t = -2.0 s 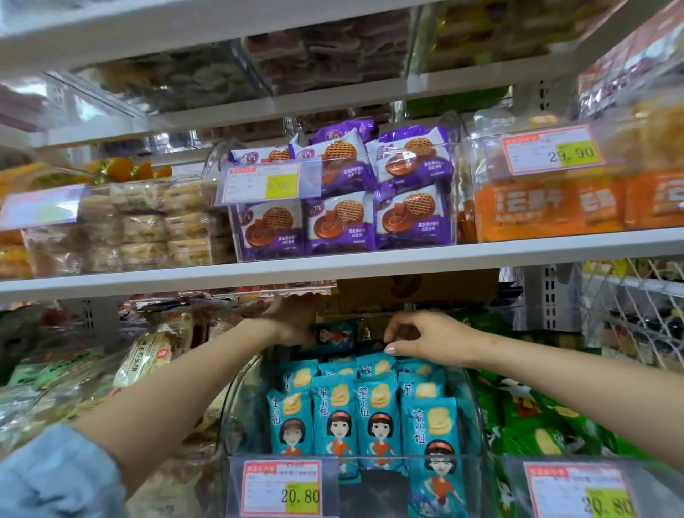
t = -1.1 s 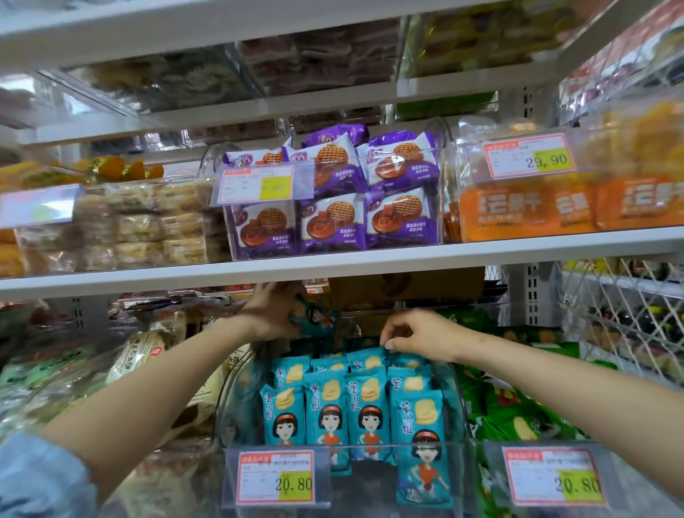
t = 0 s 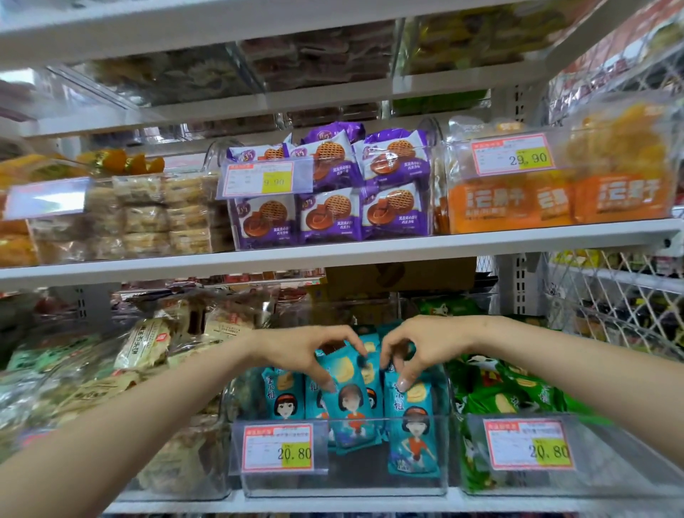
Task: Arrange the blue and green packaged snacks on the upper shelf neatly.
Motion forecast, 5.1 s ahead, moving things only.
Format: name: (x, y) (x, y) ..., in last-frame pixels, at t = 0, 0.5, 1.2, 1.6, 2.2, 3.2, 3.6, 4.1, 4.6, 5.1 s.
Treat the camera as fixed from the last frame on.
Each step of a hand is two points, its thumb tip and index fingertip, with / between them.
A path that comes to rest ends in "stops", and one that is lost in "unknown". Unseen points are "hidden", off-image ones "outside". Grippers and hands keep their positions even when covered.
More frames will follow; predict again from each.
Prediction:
blue snack packet: (348, 397) (365, 419) (365, 416) (362, 413) (364, 419) (361, 431) stops
green snack packet: hidden hidden hidden hidden hidden (579, 384) (565, 370) (542, 358) (516, 295) (511, 310)
left hand: (339, 385)/(367, 352) (360, 391)/(368, 366) (368, 401)/(374, 368) (364, 404)/(372, 367) (371, 398)/(376, 363) (491, 363)/(483, 341) (466, 320)/(455, 297) (449, 317)/(441, 290) (465, 305)/(465, 274) (481, 323)/(490, 288)
right hand: (392, 388)/(378, 369) (403, 411)/(395, 379) (400, 422)/(391, 378) (398, 416)/(389, 375) (397, 414)/(386, 365) (608, 362)/(581, 341) (573, 355)/(555, 332) (543, 358)/(528, 330) (520, 311)/(519, 286) (521, 326)/(505, 293)

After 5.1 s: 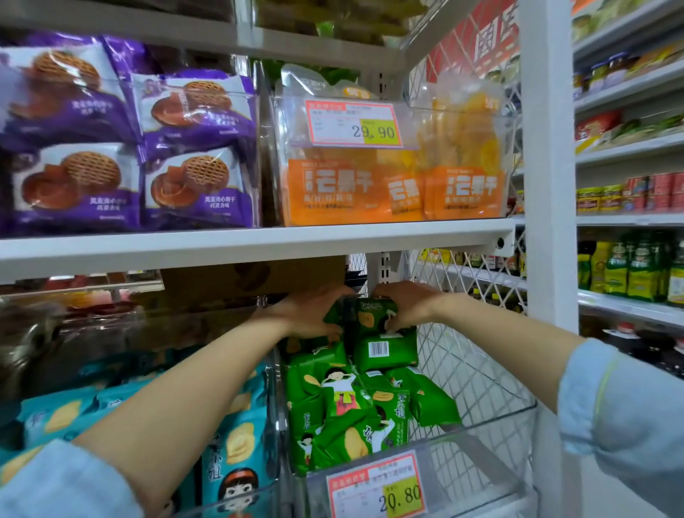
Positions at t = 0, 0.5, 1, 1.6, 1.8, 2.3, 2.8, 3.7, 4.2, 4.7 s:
green snack packet: (374, 313) (359, 303) (372, 302) stops
green snack packet: (385, 349) (385, 349) (384, 352) (402, 373) (406, 355) (331, 375) (340, 379) stops
green snack packet: (430, 397) (430, 397) (430, 397) (430, 397) (430, 397) (430, 397) (430, 397) (431, 374) (404, 361) (403, 356)
left hand: (343, 331)/(354, 290) (334, 324)/(352, 285) (335, 330)/(353, 297) (338, 330)/(354, 298) (340, 326)/(353, 297) (327, 298)/(327, 282) (391, 333)/(386, 318) (428, 395)/(430, 359) (402, 330)/(397, 322) (381, 364)/(372, 347)
right hand: (383, 330)/(369, 295) (365, 311)/(352, 282) (384, 355)/(373, 325) (395, 383)/(384, 353) (390, 360)/(381, 325) (319, 329)/(335, 347) (417, 340)/(417, 339) (457, 340)/(455, 338) (425, 342)/(403, 336) (422, 345)/(408, 337)

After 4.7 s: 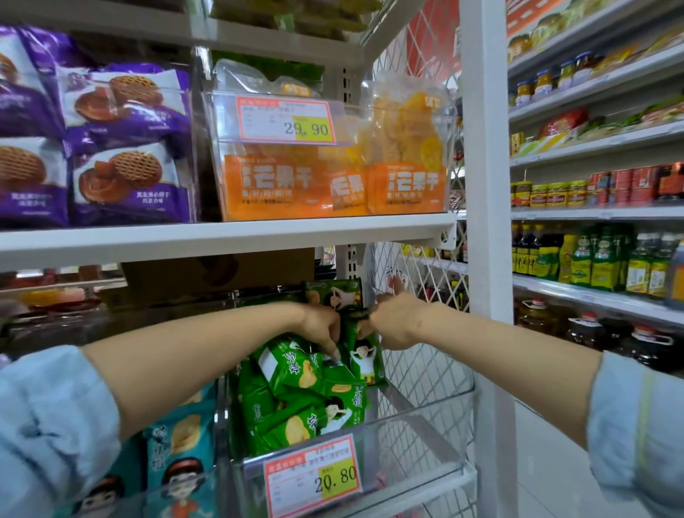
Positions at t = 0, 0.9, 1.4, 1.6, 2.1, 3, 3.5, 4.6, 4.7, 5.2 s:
green snack packet: (289, 366) (289, 366) (300, 381) (298, 382) (299, 383) (334, 312) (398, 357) hidden hidden hidden
green snack packet: (363, 347) (358, 334) hidden hidden hidden hidden hidden hidden hidden hidden
green snack packet: (342, 401) (361, 398) (384, 366) (382, 357) (377, 364) (372, 369) (372, 369) hidden hidden hidden
green snack packet: hidden hidden (343, 399) (343, 399) (343, 399) (343, 399) (350, 400) (400, 393) (414, 395) (415, 404)
left hand: (342, 355)/(336, 339) (330, 341)/(331, 332) (331, 365)/(332, 349) (334, 361)/(336, 345) (334, 367)/(331, 344) (332, 287)/(326, 294) (338, 393)/(347, 366) (404, 374)/(389, 351) (421, 376)/(403, 351) (424, 359)/(402, 341)
right hand: (382, 335)/(370, 328) (350, 404)/(355, 379) (378, 356)/(358, 320) (374, 351)/(353, 311) (376, 354)/(356, 321) (343, 302)/(345, 309) (394, 355)/(372, 316) (409, 279)/(382, 274) (413, 283)/(389, 278) (410, 306)/(391, 296)

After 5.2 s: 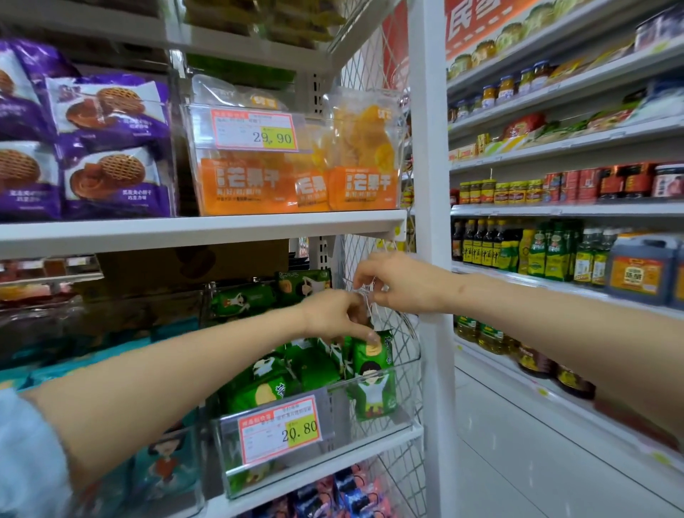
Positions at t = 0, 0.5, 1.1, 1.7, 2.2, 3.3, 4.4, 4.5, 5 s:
green snack packet: (317, 372) (322, 368) (316, 349) (302, 338) (301, 340) (301, 352) hidden hidden hidden
green snack packet: hidden hidden (235, 372) (235, 372) (235, 372) (234, 360) (311, 334) (306, 350) (305, 347)
left hand: (381, 336)/(364, 322) (324, 379)/(319, 334) (310, 359)/(317, 322) (308, 335)/(311, 303) (306, 318)/(312, 302) (235, 292)/(246, 284) (311, 325)/(307, 309) (304, 326)/(303, 312) (310, 334)/(303, 318)
right hand: (368, 291)/(353, 282) (359, 312)/(344, 306) (352, 321)/(340, 311) (350, 320)/(338, 313) (350, 320)/(338, 315) (229, 372)/(225, 324) (302, 310)/(320, 298) (314, 310)/(323, 302) (338, 303)/(334, 303)

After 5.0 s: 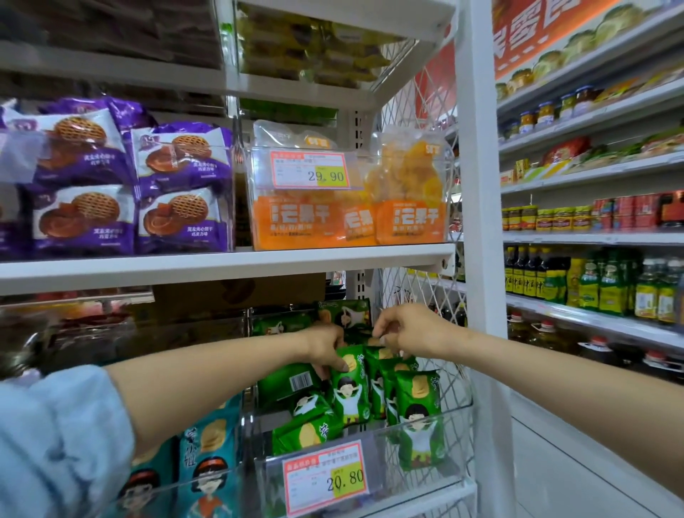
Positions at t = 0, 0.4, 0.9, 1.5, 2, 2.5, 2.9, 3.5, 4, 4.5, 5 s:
green snack packet: (349, 385) (352, 385) (362, 395) stops
green snack packet: (287, 382) (287, 382) (290, 377) (297, 379) (322, 362) (365, 362) (363, 361) (349, 346) (364, 372) (365, 398) (365, 403)
green snack packet: (309, 406) (309, 406) (309, 406) (309, 406) (309, 406) (309, 406) (309, 406) (309, 406) (309, 406) (307, 405) (295, 401)
left hand: (349, 368)/(342, 349) (343, 367)/(332, 346) (304, 378)/(320, 349) (299, 392)/(314, 357) (328, 350)/(329, 330) (335, 359)/(359, 333) (351, 317)/(354, 332) (336, 339)/(338, 326) (322, 357)/(321, 343) (322, 403)/(320, 369) (307, 407)/(312, 361)
right hand: (380, 337)/(376, 336) (390, 344)/(384, 345) (383, 354)/(373, 349) (379, 353)/(373, 356) (371, 355)/(365, 344) (361, 367)/(374, 343) (343, 369)/(362, 324) (352, 354)/(357, 325) (358, 353)/(355, 326) (359, 391)/(350, 360) (357, 395)/(350, 359)

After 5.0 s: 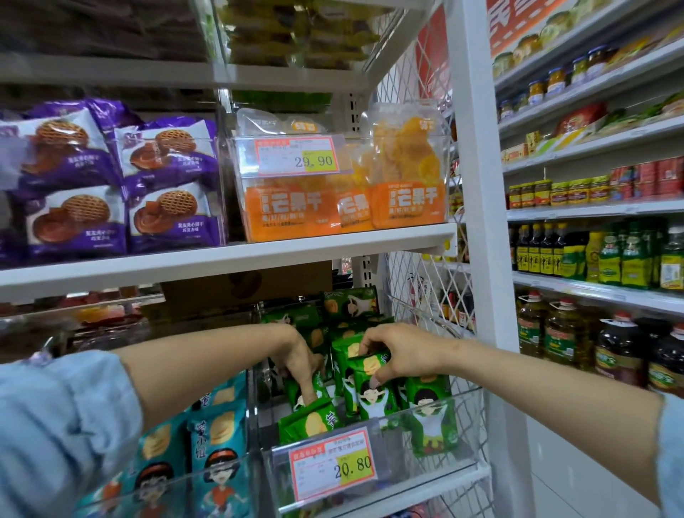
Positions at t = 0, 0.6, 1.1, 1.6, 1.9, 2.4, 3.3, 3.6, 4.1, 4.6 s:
green snack packet: (306, 391) (317, 357) (387, 400) (385, 413) stops
green snack packet: (309, 426) (309, 426) (309, 426) (309, 426) (310, 424) (303, 382) (314, 373) stops
left hand: (317, 397)/(321, 351) (319, 360)/(323, 323) (397, 399)/(389, 353) (348, 348)/(346, 330) (304, 330)/(299, 320) (283, 320)/(283, 311) (300, 354)/(305, 341) (306, 366)/(312, 337) (316, 371)/(312, 376) (313, 373)/(310, 372)
right hand: (365, 383)/(357, 347) (369, 345)/(366, 321) (403, 327)/(390, 316) (382, 348)/(368, 331) (330, 418)/(298, 395) (304, 377)/(298, 355) (313, 353)/(311, 329) (319, 327)/(317, 322) (335, 342)/(328, 331) (350, 344)/(339, 330)

